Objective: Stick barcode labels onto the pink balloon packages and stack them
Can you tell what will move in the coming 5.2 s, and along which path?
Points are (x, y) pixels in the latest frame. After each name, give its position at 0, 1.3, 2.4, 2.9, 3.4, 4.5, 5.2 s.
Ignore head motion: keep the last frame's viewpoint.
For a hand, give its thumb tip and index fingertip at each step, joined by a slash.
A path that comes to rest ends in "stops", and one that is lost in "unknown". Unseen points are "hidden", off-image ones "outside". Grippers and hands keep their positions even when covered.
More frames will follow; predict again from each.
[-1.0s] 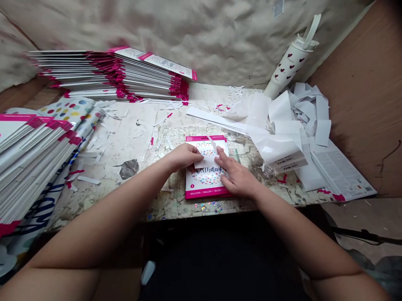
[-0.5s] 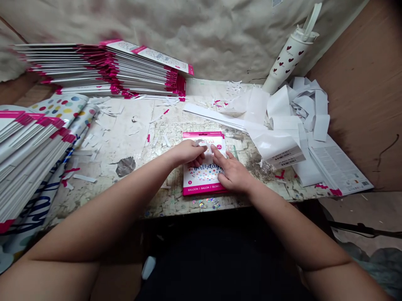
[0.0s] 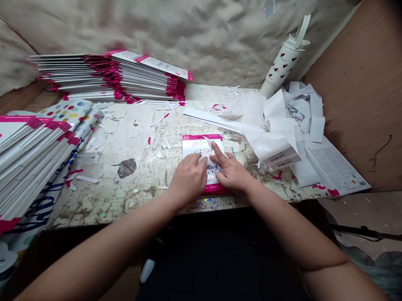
bundle of pink balloon packages: (204, 164) (207, 165) (171, 146) (47, 159) outside stops
barcode label: (200, 153) (205, 156) (155, 130) (11, 149) outside stops
white paper strip: hidden hidden hidden hidden hidden (219, 114) (201, 162)
left hand: (207, 169)/(206, 161) (200, 175)/(192, 160) (89, 214)/(121, 184) unknown
right hand: (219, 173)/(212, 144) (220, 168)/(228, 153) (195, 141)/(177, 133) (183, 153)/(183, 151) (215, 125)/(215, 122) (219, 113)/(220, 118) (176, 107)/(171, 94)

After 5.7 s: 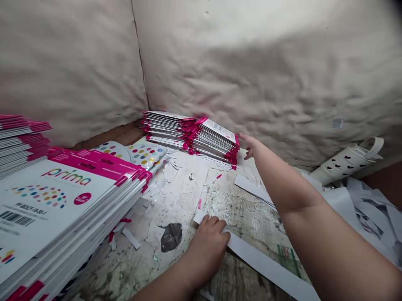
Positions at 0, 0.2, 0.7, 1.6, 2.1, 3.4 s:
white paper strip: (258, 259) (256, 260) (250, 255) stops
tall stack of pink balloon packages: (215, 140) (215, 140) (217, 143) (220, 144) (223, 146) (231, 154)
left hand: (226, 243)/(228, 244) (227, 245)/(231, 243) (231, 255)/(236, 240) (209, 160)/(208, 161) (195, 132)/(200, 140) (213, 135)/(225, 146)
right hand: (238, 132)/(239, 139) (246, 135)/(240, 152) (234, 139)/(233, 149) (238, 146)/(238, 149) (244, 145)/(242, 150) (247, 147)/(244, 153)

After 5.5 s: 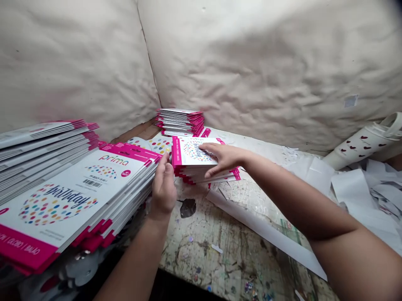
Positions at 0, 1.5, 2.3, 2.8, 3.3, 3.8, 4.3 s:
bundle of pink balloon packages: hidden (196, 146) (196, 148) (197, 150) (225, 219) (316, 266) outside
left hand: (167, 166)/(168, 153) (176, 158)/(182, 156) (172, 166)/(180, 160) (191, 181)/(198, 173) unknown
right hand: (208, 171)/(198, 147) (215, 153)/(197, 146) (211, 162)/(196, 153) (208, 155)/(196, 147) (244, 230)/(218, 221) (346, 296)/(333, 259) outside

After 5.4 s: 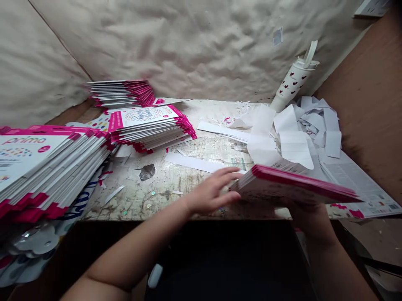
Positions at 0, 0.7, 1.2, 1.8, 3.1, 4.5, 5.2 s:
white paper strip: (210, 167) (210, 167) (210, 167) (210, 167) (210, 167) (208, 146) (210, 153)
bundle of pink balloon packages: (292, 188) (213, 167) (209, 168) stops
long barcode label backing sheet: (280, 152) (280, 152) (277, 149) (314, 150) (283, 161) stops
barcode label: hidden hidden hidden hidden (180, 152) (201, 162) (205, 159)
left hand: (233, 196)/(239, 174) (176, 184)/(179, 169) (224, 168)/(224, 167) (302, 143)/(301, 144) (187, 156)/(184, 155) (205, 164)/(199, 166) (211, 165)/(206, 166)
right hand: (282, 198)/(286, 188) (215, 161)/(215, 155) (288, 164)/(289, 136) (323, 164)/(318, 162) unknown

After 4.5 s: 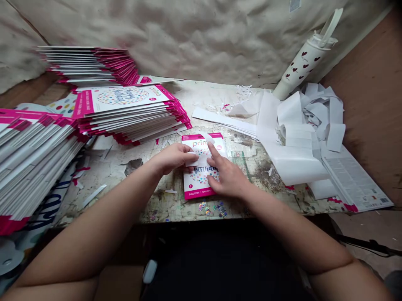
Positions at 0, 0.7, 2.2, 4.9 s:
bundle of pink balloon packages: (205, 166) (205, 166) (208, 163) outside
barcode label: (197, 157) (201, 153) (208, 155) outside
left hand: (203, 159)/(195, 162) (209, 160)/(203, 161) (218, 186)/(215, 167) unknown
right hand: (209, 177)/(210, 141) (221, 178)/(208, 150) (216, 154)/(219, 148) (216, 124)/(215, 119)

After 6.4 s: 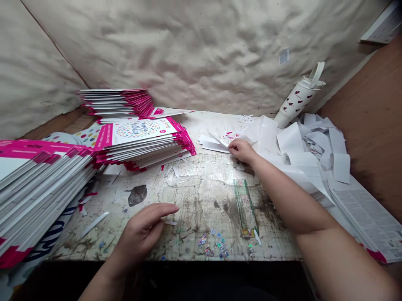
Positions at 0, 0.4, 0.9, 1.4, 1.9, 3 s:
white paper strip: (229, 145) (229, 189) (197, 209) (190, 207) (190, 207) hidden
bundle of pink balloon packages: hidden hidden hidden (126, 133) (125, 139) (160, 229)
left hand: (161, 218)/(177, 211) (186, 194)/(193, 192) (156, 213)/(162, 195) (109, 167)/(108, 144) (117, 175)/(111, 145) (128, 175)/(161, 165)
right hand: (231, 149)/(228, 150) (205, 197)/(205, 199) (146, 152)/(133, 129) (149, 138)/(142, 134) (150, 152)/(131, 140) (194, 221)/(157, 243)

